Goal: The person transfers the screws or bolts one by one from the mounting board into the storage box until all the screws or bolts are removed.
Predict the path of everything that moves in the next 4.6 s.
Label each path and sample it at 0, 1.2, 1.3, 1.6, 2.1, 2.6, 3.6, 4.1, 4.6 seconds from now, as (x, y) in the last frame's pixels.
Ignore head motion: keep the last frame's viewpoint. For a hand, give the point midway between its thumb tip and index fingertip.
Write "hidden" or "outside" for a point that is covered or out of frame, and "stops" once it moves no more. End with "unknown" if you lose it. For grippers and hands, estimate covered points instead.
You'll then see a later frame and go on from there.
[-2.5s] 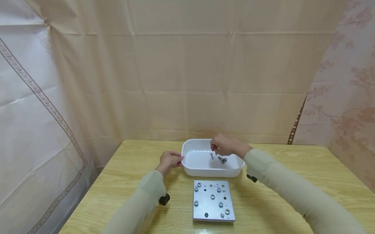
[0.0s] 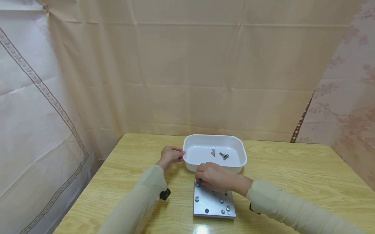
silver socket-head bolt: (200, 181) (200, 180) (200, 180) (200, 181) (200, 179) (201, 179) (211, 178) (212, 174) (214, 168)
right hand: (199, 183) (198, 181) (198, 181) (198, 181) (200, 179) (201, 178) (209, 176) (212, 173) (213, 167)

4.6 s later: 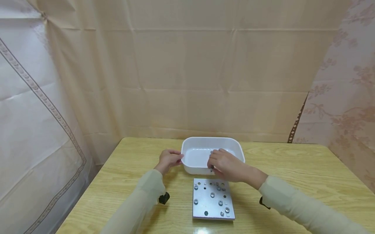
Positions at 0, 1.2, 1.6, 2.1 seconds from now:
silver socket-head bolt: (212, 170) (211, 153) (210, 153) (207, 153)
right hand: (211, 169) (212, 151) (210, 149) (209, 148)

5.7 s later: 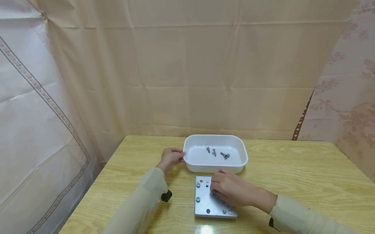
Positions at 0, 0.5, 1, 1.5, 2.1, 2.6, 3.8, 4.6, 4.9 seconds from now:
large silver socket-head bolt: (214, 192) (214, 192) (214, 192) (215, 190) (211, 175) (211, 161) (207, 150) stops
right hand: (213, 193) (213, 193) (213, 193) (213, 187) (211, 174) (211, 160) (211, 141) (214, 159) (215, 168)

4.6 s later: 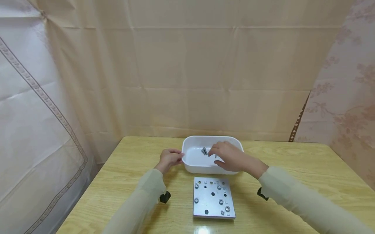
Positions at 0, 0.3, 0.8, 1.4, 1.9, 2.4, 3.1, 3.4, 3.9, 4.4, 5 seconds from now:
silver socket-head bolt: (227, 209) (227, 209) (227, 209) (227, 209) (227, 209) (227, 209) (227, 209) (227, 209) (227, 208) (227, 198) (222, 172)
right hand: (212, 160) (214, 169) (217, 187) (223, 204) (226, 210) (226, 210) (227, 210) (227, 209) (227, 208) (227, 196) (222, 172)

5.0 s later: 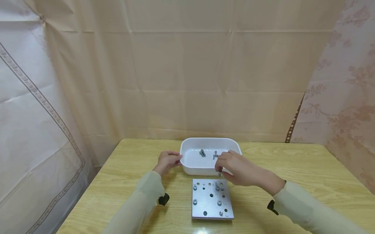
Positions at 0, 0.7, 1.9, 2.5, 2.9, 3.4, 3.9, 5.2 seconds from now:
silver socket-head bolt: (220, 172) (218, 157) (214, 155) (212, 164) stops
right hand: (220, 173) (218, 156) (214, 151) (213, 154) (217, 167) (220, 188) (220, 206) (220, 214)

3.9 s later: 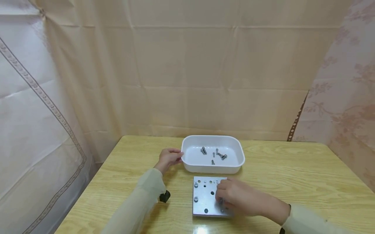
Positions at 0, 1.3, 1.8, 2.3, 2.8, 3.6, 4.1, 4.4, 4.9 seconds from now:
small silver screw: (222, 211) (221, 210) (221, 210) (221, 210) (220, 200) (213, 169) (214, 158) (214, 155) (213, 146)
right hand: (221, 204) (221, 212) (221, 212) (221, 211) (219, 199) (214, 168) (214, 157) (215, 153) (214, 145)

